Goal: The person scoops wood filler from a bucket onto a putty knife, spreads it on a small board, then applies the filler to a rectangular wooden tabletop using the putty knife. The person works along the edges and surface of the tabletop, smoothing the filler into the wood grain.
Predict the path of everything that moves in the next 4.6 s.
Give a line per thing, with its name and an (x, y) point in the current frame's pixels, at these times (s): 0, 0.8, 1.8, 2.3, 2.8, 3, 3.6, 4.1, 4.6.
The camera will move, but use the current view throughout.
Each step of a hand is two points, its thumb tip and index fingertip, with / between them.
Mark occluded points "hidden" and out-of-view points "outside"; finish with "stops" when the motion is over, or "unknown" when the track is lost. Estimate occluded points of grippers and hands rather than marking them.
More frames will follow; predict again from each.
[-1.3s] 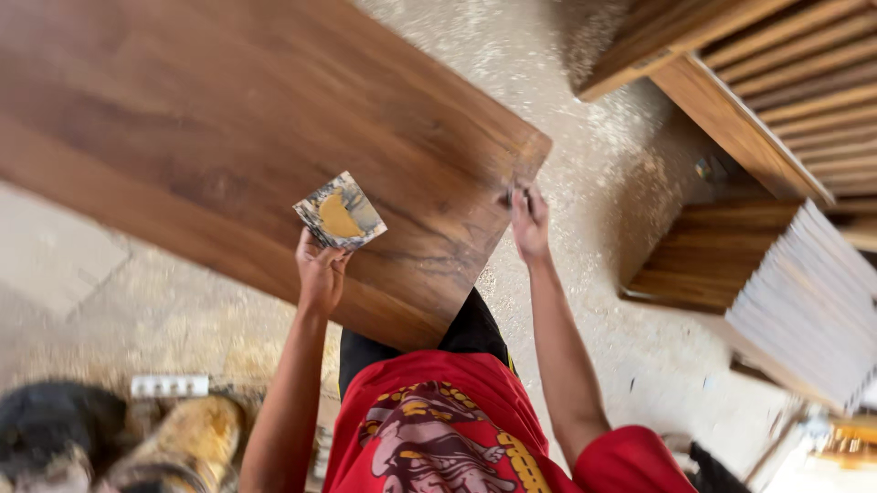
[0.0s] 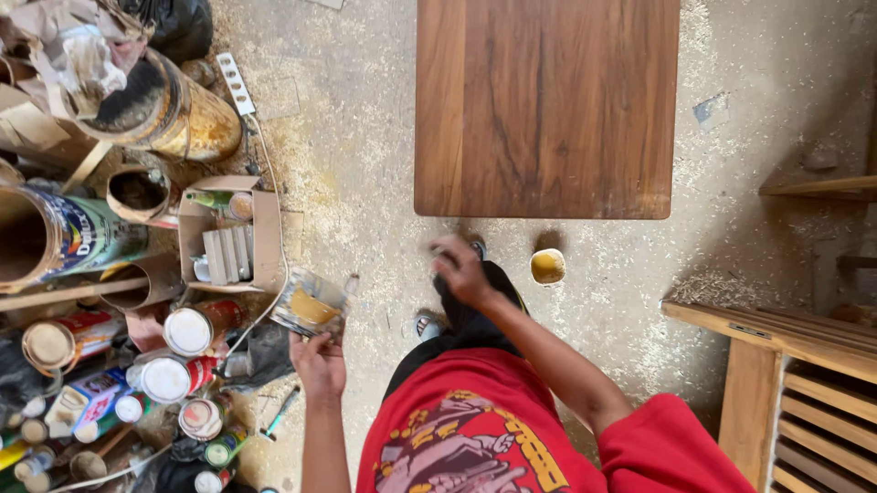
small putty knife: (444, 255) (477, 227) (453, 142) (461, 3) outside outside outside outside outside
small square board with filler: (310, 305) (383, 339) (285, 224) (298, 106) (314, 25) outside outside outside outside
left hand: (329, 336)/(301, 302) (399, 362)/(371, 338) (291, 252)/(274, 223) (293, 122)/(287, 104) (297, 32)/(295, 19) outside outside outside outside
right hand: (434, 257)/(430, 239) (482, 226)/(474, 217) (452, 148)/(459, 137) (459, 8)/(469, 5) outside outside outside outside/(565, 2) outside

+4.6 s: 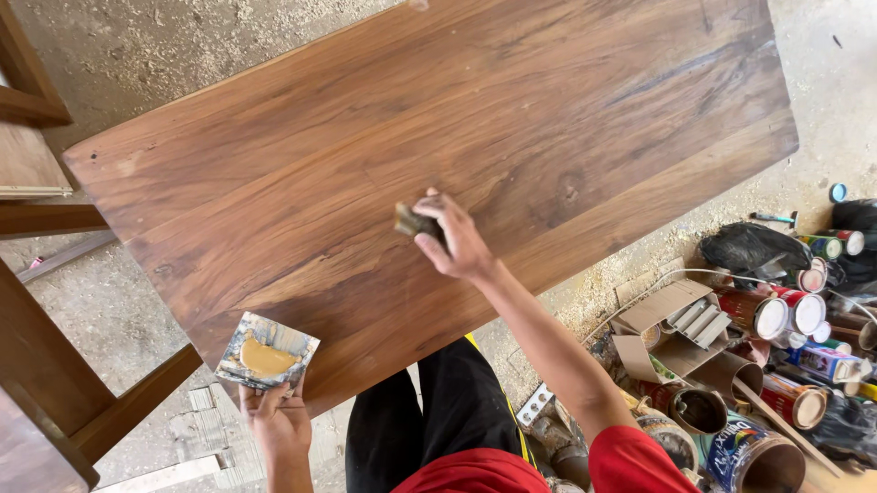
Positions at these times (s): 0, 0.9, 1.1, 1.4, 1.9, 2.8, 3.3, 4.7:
small putty knife: (415, 223) (513, 161) (508, 167) (500, 171) (494, 179) (474, 191) (456, 191) (429, 203)
left hand: (286, 386)/(250, 356) (272, 390)/(232, 365) (273, 389)/(233, 365) (274, 387)/(233, 365) (279, 388)/(245, 359) (280, 388)/(251, 359) (280, 387)/(255, 361) (284, 387)/(260, 359)
right hand: (420, 233)/(422, 207) (504, 178)/(511, 157) (499, 179)/(506, 160) (492, 187)/(501, 167) (484, 193)/(493, 173) (464, 204)/(472, 184) (449, 207)/(456, 184) (419, 220)/(429, 198)

